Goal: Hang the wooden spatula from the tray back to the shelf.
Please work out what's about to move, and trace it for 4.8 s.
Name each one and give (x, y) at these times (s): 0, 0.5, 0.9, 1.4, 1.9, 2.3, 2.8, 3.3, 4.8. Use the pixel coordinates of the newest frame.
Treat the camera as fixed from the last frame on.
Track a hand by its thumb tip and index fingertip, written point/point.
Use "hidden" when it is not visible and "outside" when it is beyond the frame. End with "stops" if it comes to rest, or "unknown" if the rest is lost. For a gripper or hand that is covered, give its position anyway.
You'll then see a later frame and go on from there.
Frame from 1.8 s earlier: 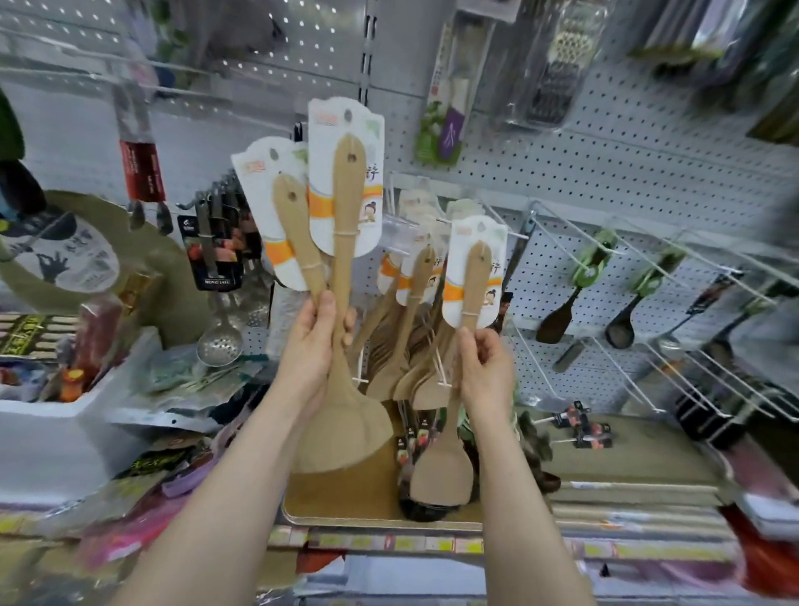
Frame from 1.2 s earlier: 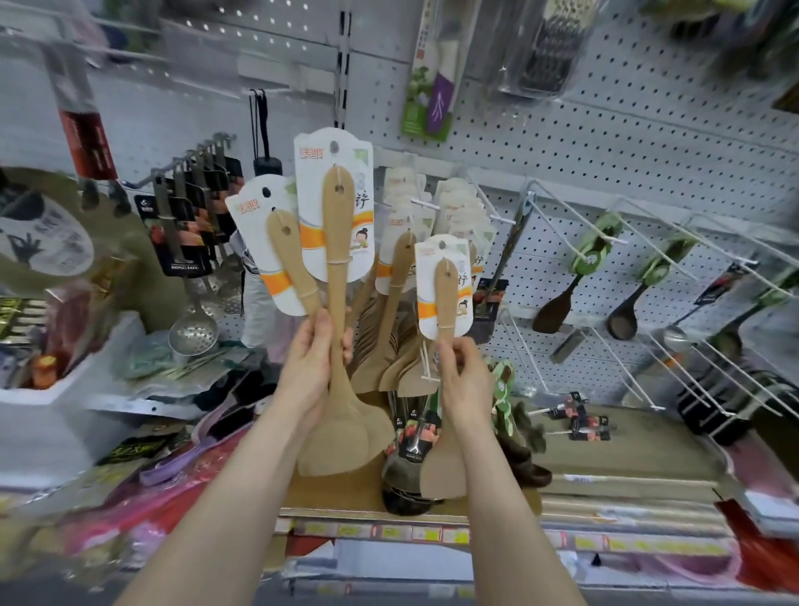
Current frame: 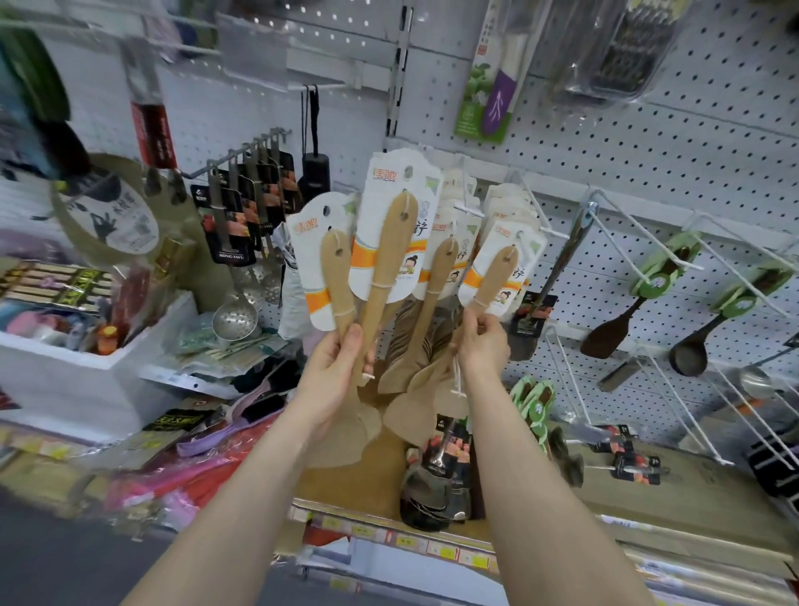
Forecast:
wooden spatula with white card: (457, 337) (480, 327) (480, 327) (480, 327) (480, 327) hidden hidden hidden hidden
wooden spatula with white card: (373, 312) (373, 334) (397, 371) (481, 407) (486, 374) (484, 326) (498, 307) hidden hidden
wooden spatula with white card: hidden hidden hidden (386, 347) (406, 326) (416, 307) (412, 337) (448, 391) (496, 316)
wooden spatula with white card: (343, 319) (346, 336) (369, 363) (363, 344) (371, 329) (376, 323) (379, 341) (359, 355) (417, 352)
left hand: (359, 327)/(378, 338) (363, 341)/(381, 348) (383, 370)/(399, 367) (384, 347)/(398, 353) (393, 334)/(409, 340) (398, 327)/(412, 334) (400, 352)/(412, 354) (363, 335)/(379, 333) (422, 352)/(427, 363)
right hand: (474, 310)/(465, 324) (437, 291)/(419, 299) (406, 317)/(427, 306) (492, 335)/(507, 343) (495, 306)/(513, 316) (488, 298)/(527, 299) (416, 291)/(428, 282) (489, 316)/(482, 315) (475, 280)/(456, 302)

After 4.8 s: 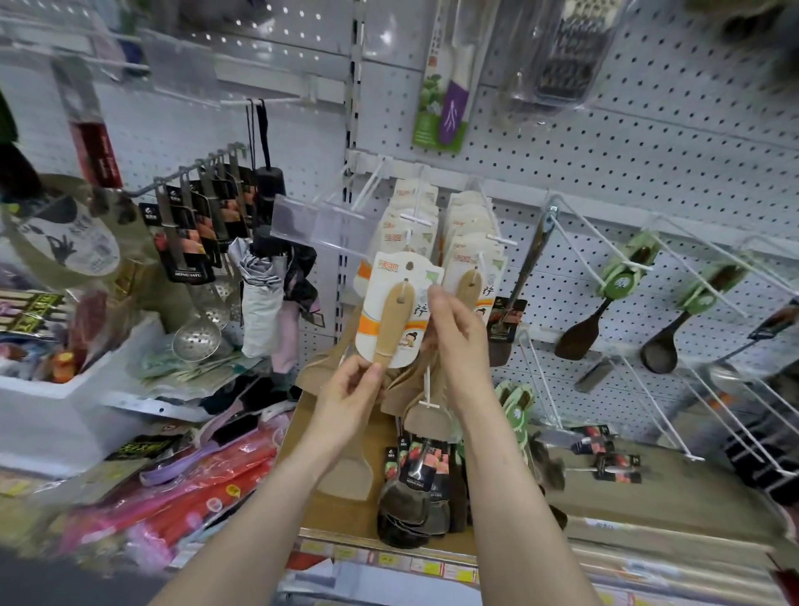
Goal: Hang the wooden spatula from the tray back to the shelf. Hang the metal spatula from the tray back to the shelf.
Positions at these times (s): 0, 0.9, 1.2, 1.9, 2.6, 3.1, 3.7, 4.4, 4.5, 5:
wooden spatula with white card: (378, 365) (387, 350) (387, 346) (392, 334) (378, 394) stops
metal spatula with black label: hidden hidden hidden hidden (424, 465) (424, 465) (420, 464) (379, 474) (373, 473) (370, 472)
left hand: (382, 364)/(387, 376) (385, 343)/(392, 355) (382, 343)/(388, 350) (380, 354)/(377, 319) (375, 465)/(385, 442) (401, 508)/(401, 485) (395, 507)/(385, 479) (358, 529)/(343, 502) (352, 533)/(335, 505) (363, 484)/(351, 472)
right hand: (428, 290)/(413, 313) (415, 257)/(423, 295) (420, 259)/(425, 296) (419, 249)/(413, 280) (455, 450)/(447, 443) (469, 504)/(464, 496) (438, 512)/(431, 488) (407, 524)/(406, 493) (402, 523)/(399, 494) (398, 478)/(406, 459)

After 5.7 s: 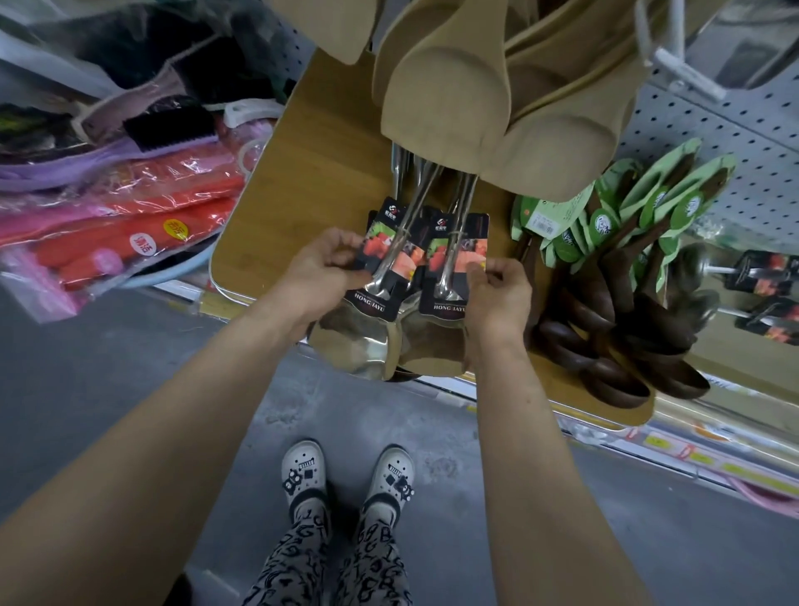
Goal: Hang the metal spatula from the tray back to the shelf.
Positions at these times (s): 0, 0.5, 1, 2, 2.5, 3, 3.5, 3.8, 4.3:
metal spatula with black label: hidden (404, 235) (404, 235) (396, 241) (370, 302) (349, 529) hidden hidden hidden
metal spatula with black label: (451, 262) (483, 264) (363, 238) (333, 238) (330, 268) (329, 367) outside outside hidden
metal spatula with black label: (387, 260) (359, 256) (343, 255) (310, 251) (298, 286) (295, 395) outside outside hidden
left hand: (368, 280)/(373, 253) (342, 280)/(347, 238) (337, 252)/(347, 257) (319, 274)/(310, 244) (304, 323)/(307, 274) (309, 437)/(304, 379) outside outside unknown
right hand: (478, 264)/(480, 266) (501, 274)/(505, 272) (371, 256)/(369, 247) (394, 241)/(446, 220) (385, 279)/(401, 257) (351, 386)/(364, 371) outside outside unknown

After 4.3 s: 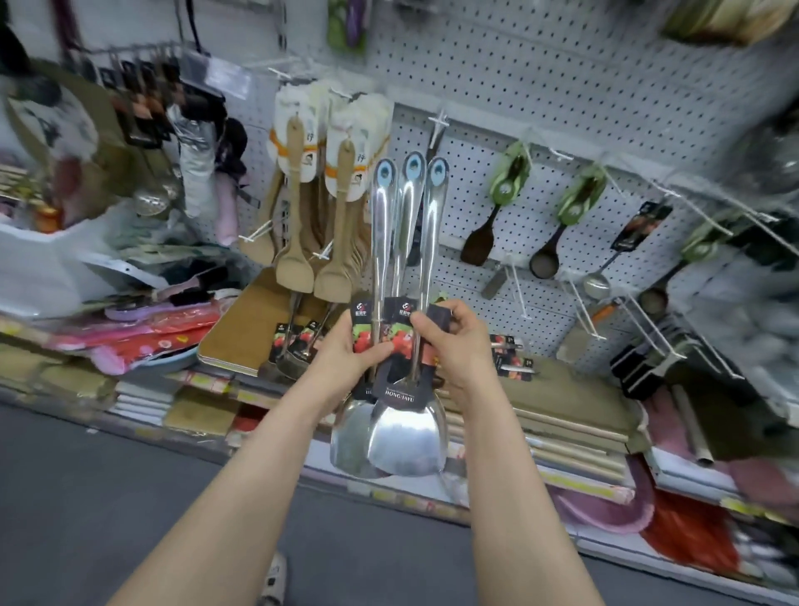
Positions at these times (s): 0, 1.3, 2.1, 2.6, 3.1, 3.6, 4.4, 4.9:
metal spatula with black label: (416, 337) (376, 239) (401, 220) (411, 193) (393, 184) stops
metal spatula with black label: (396, 312) (354, 250) (371, 245) (380, 237) (395, 253) (394, 274) (403, 272) (407, 250)
metal spatula with black label: (373, 335) (336, 261) (350, 254) (361, 250) (375, 274) (356, 271) (361, 262) (362, 262)
left hand: (393, 344)/(383, 314) (338, 251)/(334, 229) (356, 241)/(354, 221) (375, 230)/(368, 217) (379, 260)/(377, 242) (356, 257)/(352, 249) (360, 245)/(358, 231) (361, 249)/(360, 233)
right hand: (413, 318)/(425, 316) (395, 219)/(392, 232) (410, 194)/(408, 202) (419, 192)/(422, 191) (395, 198)/(392, 207) (403, 212)/(397, 215) (409, 219)/(404, 220) (412, 199)/(410, 201)

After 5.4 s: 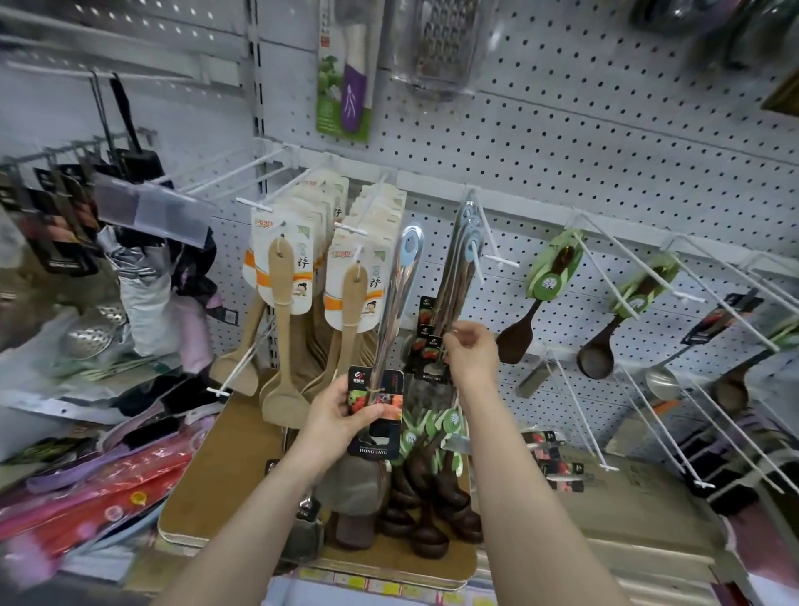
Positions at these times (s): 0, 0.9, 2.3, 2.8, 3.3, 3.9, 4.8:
metal spatula with black label: (373, 400) (420, 428) (477, 362) stops
metal spatula with black label: hidden (311, 473) (311, 473) (311, 473) (311, 473) (302, 484) (237, 558)
metal spatula with black label: hidden (278, 483) (278, 483) (278, 483) (278, 483) (277, 483) (214, 558)
left hand: (381, 411)/(376, 385) (429, 450)/(423, 421) (425, 408)/(435, 385) (300, 513)/(315, 491) (244, 535)/(248, 506) (273, 484)/(271, 470) (221, 551)/(214, 545)
right hand: (448, 333)/(450, 325) (451, 343)/(452, 348) (450, 368)/(450, 360) (354, 482)/(347, 480) (324, 504)/(322, 494) (305, 497)/(309, 458) (234, 547)/(243, 533)

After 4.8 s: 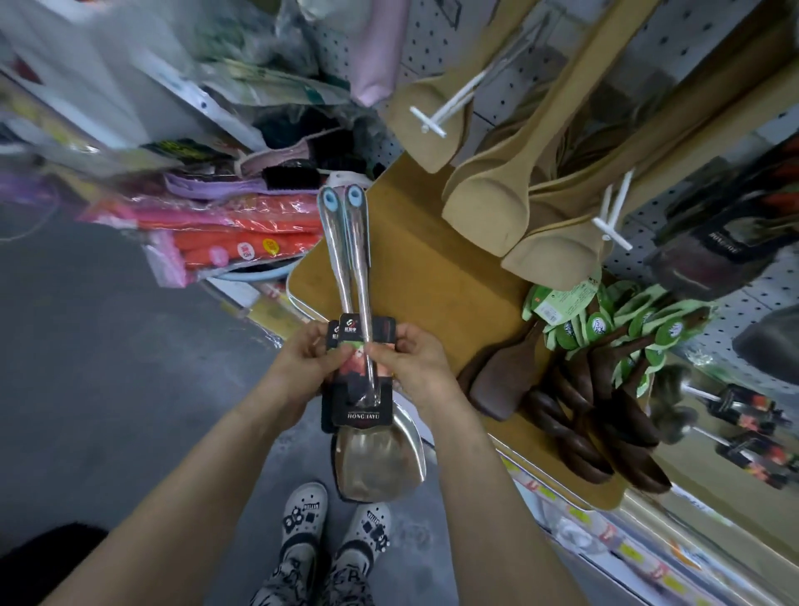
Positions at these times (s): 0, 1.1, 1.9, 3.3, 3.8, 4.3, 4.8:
metal spatula with black label: (368, 369) hidden hidden outside hidden hidden hidden
metal spatula with black label: (343, 356) (244, 64) outside outside (785, 307) outside outside
right hand: (364, 352)/(377, 342) (408, 13)/outside unknown

